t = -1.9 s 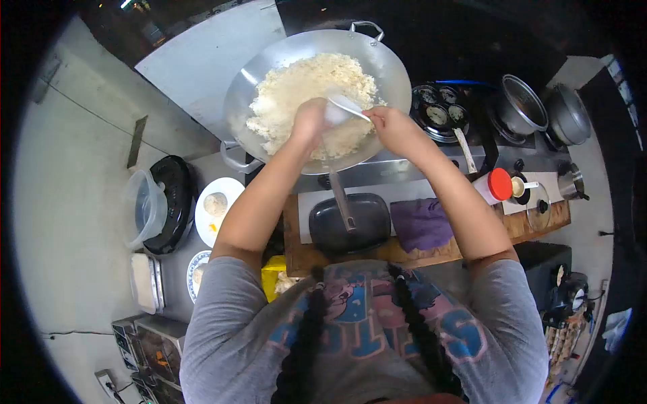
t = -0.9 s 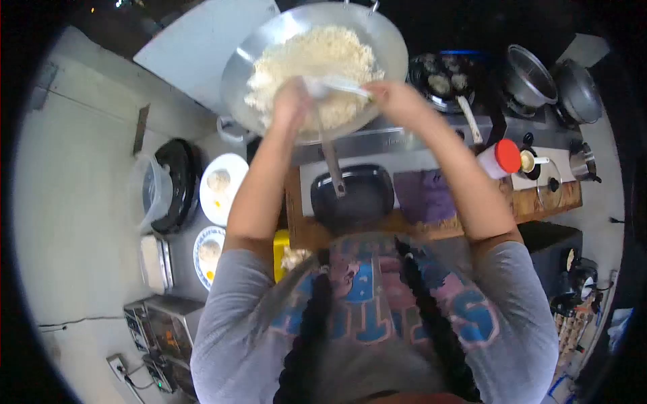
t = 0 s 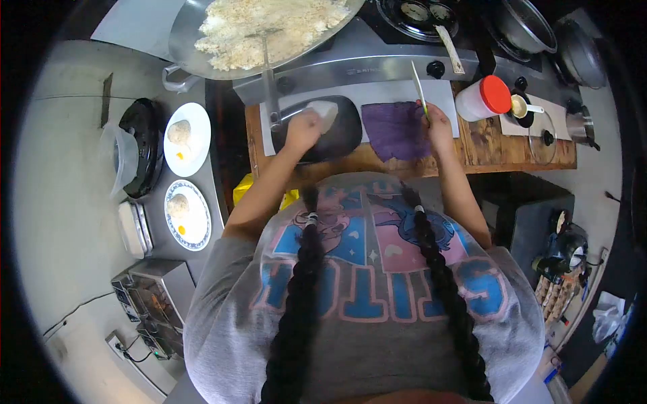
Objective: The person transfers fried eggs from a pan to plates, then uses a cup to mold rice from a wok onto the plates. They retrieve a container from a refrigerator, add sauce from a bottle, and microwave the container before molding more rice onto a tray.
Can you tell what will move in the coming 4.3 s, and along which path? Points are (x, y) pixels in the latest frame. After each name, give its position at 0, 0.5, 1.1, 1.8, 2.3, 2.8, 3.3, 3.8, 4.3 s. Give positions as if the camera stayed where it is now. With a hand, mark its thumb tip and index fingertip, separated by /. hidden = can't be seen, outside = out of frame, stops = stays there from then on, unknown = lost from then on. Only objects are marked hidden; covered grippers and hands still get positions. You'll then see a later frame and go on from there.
small white cup: (321, 114) (345, 117) (280, 122) (186, 14) (219, 8) (223, 3) (264, 16) (261, 7) (187, 34)
white rice paddle with green handle: (419, 87) (416, 103) (429, 73) outside outside outside (258, 1) outside outside
left hand: (319, 118)/(316, 126) (354, 142)/(350, 136) (272, 143)/(276, 139) (200, 19)/(197, 21) (222, 14)/(219, 10) outside/(207, 4) (250, 10)/(253, 12) (243, 1)/(249, 5) (160, 58)/(161, 74)
right hand: (429, 104)/(418, 101) (429, 119)/(420, 117) (438, 91)/(434, 87) outside (235, 4)/(238, 7) outside outside/(277, 3) outside (369, 8)/outside

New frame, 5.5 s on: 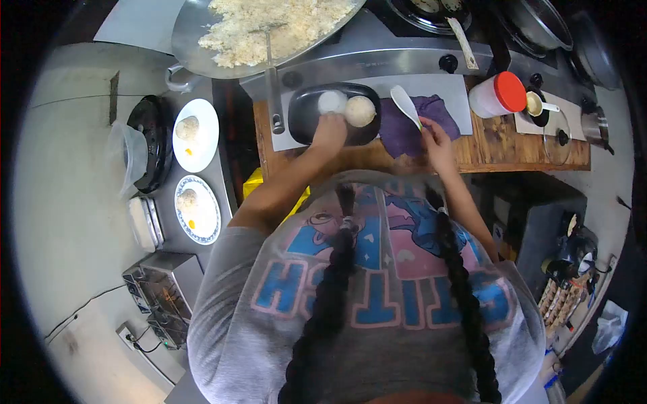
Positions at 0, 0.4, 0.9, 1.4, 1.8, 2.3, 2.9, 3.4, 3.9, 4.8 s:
small white cup: (333, 103) (239, 139) (208, 5) (297, 8) outside outside (258, 1) (183, 53) (292, 126) (218, 136)
white rice paddle with green handle: (407, 107) (432, 46) outside outside outside outside outside outside (416, 75) (358, 3)
left hand: (339, 127)/(337, 121) (245, 158)/(246, 156) (212, 15)/(209, 19) (293, 1)/(290, 3) outside outside outside/(230, 5) (152, 85)/(156, 94) (283, 127)/(287, 132) (231, 149)/(229, 146)
right hand: (423, 126)/(419, 116) (444, 74)/(439, 66) outside outside/(310, 3) outside outside outside (389, 17)/(381, 8) (434, 96)/(425, 91) (373, 9)/outside

